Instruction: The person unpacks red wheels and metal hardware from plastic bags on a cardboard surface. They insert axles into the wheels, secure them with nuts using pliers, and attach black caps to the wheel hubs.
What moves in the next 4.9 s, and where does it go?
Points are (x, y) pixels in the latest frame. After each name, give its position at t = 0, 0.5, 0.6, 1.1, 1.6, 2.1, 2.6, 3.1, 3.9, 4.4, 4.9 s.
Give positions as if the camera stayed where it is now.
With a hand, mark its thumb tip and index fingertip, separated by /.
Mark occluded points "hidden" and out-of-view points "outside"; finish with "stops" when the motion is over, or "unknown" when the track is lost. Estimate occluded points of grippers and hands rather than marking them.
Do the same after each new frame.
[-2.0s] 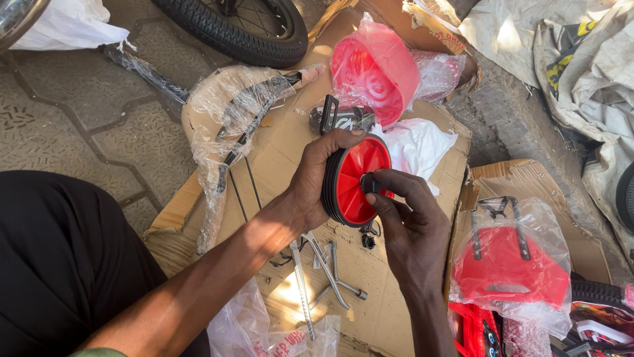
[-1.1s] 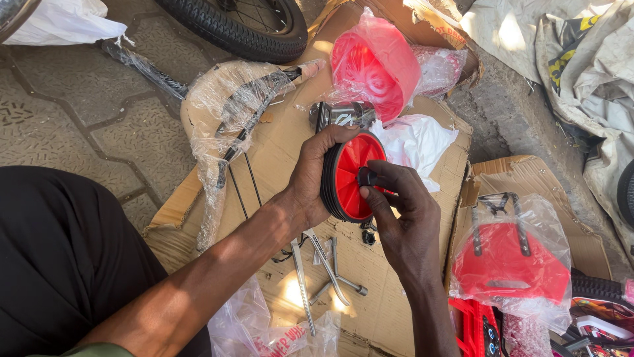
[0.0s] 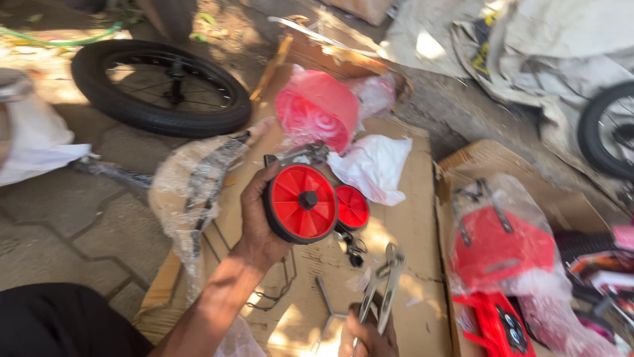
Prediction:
red training wheel with black bracket: (301, 202) (309, 210) (309, 210) (300, 214) (305, 220) (307, 221) (317, 301) (348, 279) (569, 320) (593, 347) (474, 252)
black hub cap: (308, 199) (315, 204) (315, 206) (314, 212) (313, 219) (314, 221) (312, 309) (340, 275) (574, 319) (592, 346) hidden
silver groove-joint pliers: (381, 288) (366, 248) (359, 244) (320, 248) (332, 240) (336, 252) (322, 295) stops
red backrest in clear plastic bag: (500, 246) (500, 246) (500, 246) (500, 246) (500, 246) (500, 246) (500, 246) (500, 246) (500, 246) (496, 214) (380, 172)
left hand: (271, 163)/(311, 165) (276, 170)/(315, 170) (276, 170)/(317, 171) (276, 173)/(310, 179) (291, 178)/(312, 182) (300, 190)/(313, 198) (324, 268)/(339, 269) (337, 226)/(358, 229) (430, 274)/(415, 252) (475, 238)/(471, 215) (333, 165)/(332, 148)
right hand: (351, 329)/(362, 291) (374, 290)/(398, 240) (377, 285)/(398, 228) (345, 297)/(354, 252) (347, 292)/(358, 252) (330, 299)/(343, 278) (365, 281)/(393, 250) (362, 324)/(369, 315) (491, 328)/(477, 334) (508, 343)/(497, 342) (474, 298)/(481, 303)

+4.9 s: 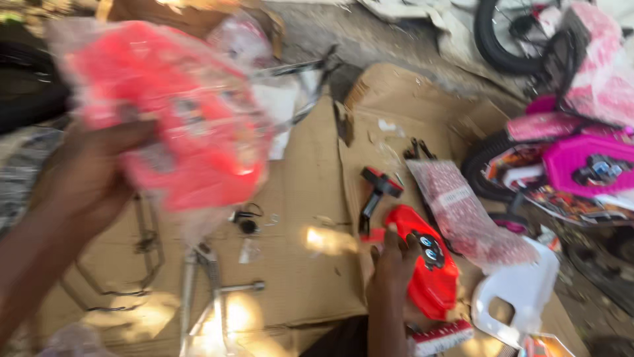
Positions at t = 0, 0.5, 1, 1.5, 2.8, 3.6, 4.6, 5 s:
red training wheel with black bracket: (381, 182) (369, 176) (363, 176) stops
black metal bracket with axle: (206, 189) (206, 189) (206, 189) (205, 202) (109, 214) (110, 221) (124, 227) (89, 204)
red backrest in clear plastic bag: (173, 114) outside outside stops
left hand: (152, 123)/(153, 105) outside outside (170, 231)/(174, 192) (136, 196)/(142, 199) (129, 208)/(136, 211) (153, 206)/(166, 203) (125, 181)/(139, 186)
right hand: (390, 228)/(402, 230) (364, 238)/(365, 234) (281, 222)/(285, 218) (239, 215)/(239, 216) (239, 215)/(246, 206) (275, 204)/(278, 201) (310, 219)/(307, 209) (209, 246)/(214, 218)

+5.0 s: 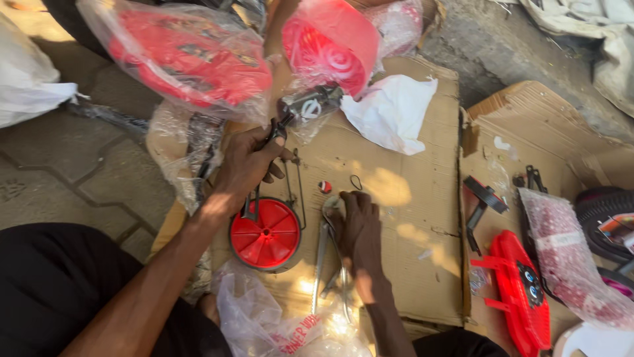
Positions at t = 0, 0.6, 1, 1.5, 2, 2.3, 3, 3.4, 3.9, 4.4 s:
red wheel with black tire: (265, 233) (389, 211) (371, 211) (346, 216) (315, 132) (333, 156) (342, 180) (344, 174) (347, 179) (347, 178)
black metal bracket with axle: (263, 159) (290, 171) (344, 205) (312, 219) (284, 191) (275, 214) (309, 193) (306, 189) (268, 165) (273, 175)
small metal washer: (387, 213) hidden hidden hidden (403, 206) (391, 209) (353, 182) (351, 173) (351, 180) (351, 186)
left hand: (281, 142)/(286, 148) (314, 161)/(324, 148) (335, 217)/(345, 195) (320, 220)/(342, 207) (312, 179)/(317, 162) (331, 199)/(333, 180) (342, 209)/(335, 200) (338, 200)/(340, 185) (327, 204)/(335, 171) (332, 213)/(332, 178)
right hand: (326, 218)/(334, 194) (438, 228)/(384, 191) (413, 223)/(374, 197) (347, 243)/(360, 186) (405, 211)/(404, 205) (391, 208)/(395, 207) (360, 183)/(360, 178) (379, 188)/(377, 181) (383, 217)/(385, 217) (376, 191)/(380, 182)

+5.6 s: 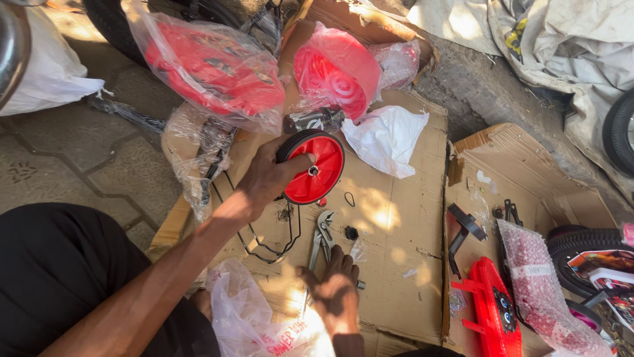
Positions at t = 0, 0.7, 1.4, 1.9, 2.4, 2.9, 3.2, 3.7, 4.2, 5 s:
silver groove-joint pliers: (321, 243) (368, 246) (311, 217) (308, 220) (296, 225) (309, 250) (308, 262) (360, 274) (305, 251) (313, 255)
red wheel with black tire: (311, 167) (308, 163) (302, 159) (304, 163) (305, 169) (307, 186) (290, 209) (296, 178) (301, 192) (306, 191)
black metal bracket with axle: hidden hidden hidden hidden hidden hidden (296, 169) (295, 112) (311, 124) (299, 127)
small metal nut: (313, 171) (310, 168) (304, 165) (305, 169) (303, 177) (308, 194) (293, 213) (300, 182) (304, 197) (310, 198)
left hand: (311, 158)/(314, 147) (308, 157)/(302, 145) (299, 160)/(289, 148) (301, 162)/(293, 150) (298, 170)/(291, 152) (301, 182)/(296, 181) (284, 176)/(292, 190) (291, 156)/(304, 156) (294, 158)/(305, 164) (301, 166)/(310, 169)
right hand: (297, 270)/(339, 249) (348, 262)/(354, 243) (311, 231)/(301, 217) (305, 231)/(289, 233) (293, 231)/(277, 232) (318, 266)/(313, 269) (311, 281)/(297, 291) (335, 280)/(319, 276) (319, 264)/(286, 255) (312, 262)/(278, 258)

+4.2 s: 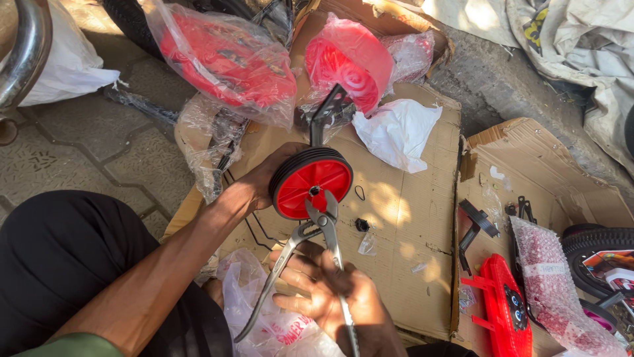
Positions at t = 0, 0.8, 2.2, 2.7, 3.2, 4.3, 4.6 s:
silver groove-joint pliers: (315, 243) (323, 247) (325, 240) (336, 235) (328, 223) (324, 231) (326, 231)
red wheel with black tire: (311, 184) (316, 184) (313, 194) (328, 154) (330, 163) (330, 169) (331, 171)
black metal bracket with axle: (322, 117) (310, 120) (310, 123) (283, 83) (291, 95) (299, 95) (301, 95)
small metal nut: (314, 190) (320, 191) (316, 201) (332, 159) (334, 170) (333, 177) (333, 179)
left hand: (304, 150)/(316, 157) (312, 159)/(321, 162) (324, 155)/(321, 175) (309, 111)/(326, 125) (311, 119)/(330, 133) (318, 122)/(332, 142) (319, 123)/(334, 144)
right hand: (328, 256)/(296, 247) (321, 254)/(288, 249) (332, 251)/(341, 246) (349, 254)/(315, 230) (354, 232)/(306, 219) (347, 251)/(303, 230) (351, 241)/(304, 229)

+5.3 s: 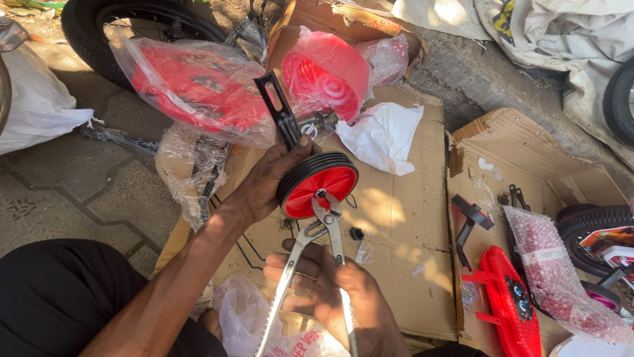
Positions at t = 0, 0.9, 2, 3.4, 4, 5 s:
silver groove-joint pliers: (317, 246) (321, 246) (321, 267) stops
red wheel with black tire: (318, 185) (315, 186) (307, 183) (317, 188) (321, 190) (330, 203)
black metal bracket with axle: (281, 111) (281, 112) (279, 119) (291, 116) (295, 118) (312, 131)
black hub cap: (357, 233) (357, 233) (353, 233) (331, 200) (332, 200) (336, 208)
small metal nut: (321, 192) (318, 194) (310, 184) (322, 193) hidden hidden
left hand: (301, 139)/(316, 156) (304, 140)/(316, 160) (284, 133)/(308, 142) (306, 147)/(332, 155) (312, 147)/(336, 162) (335, 169)/(347, 184)
right hand: (343, 265)/(295, 249) (329, 258)/(292, 254) (349, 236)/(351, 226) (329, 213)/(336, 193) (327, 211)/(335, 193) (331, 219)/(352, 199)

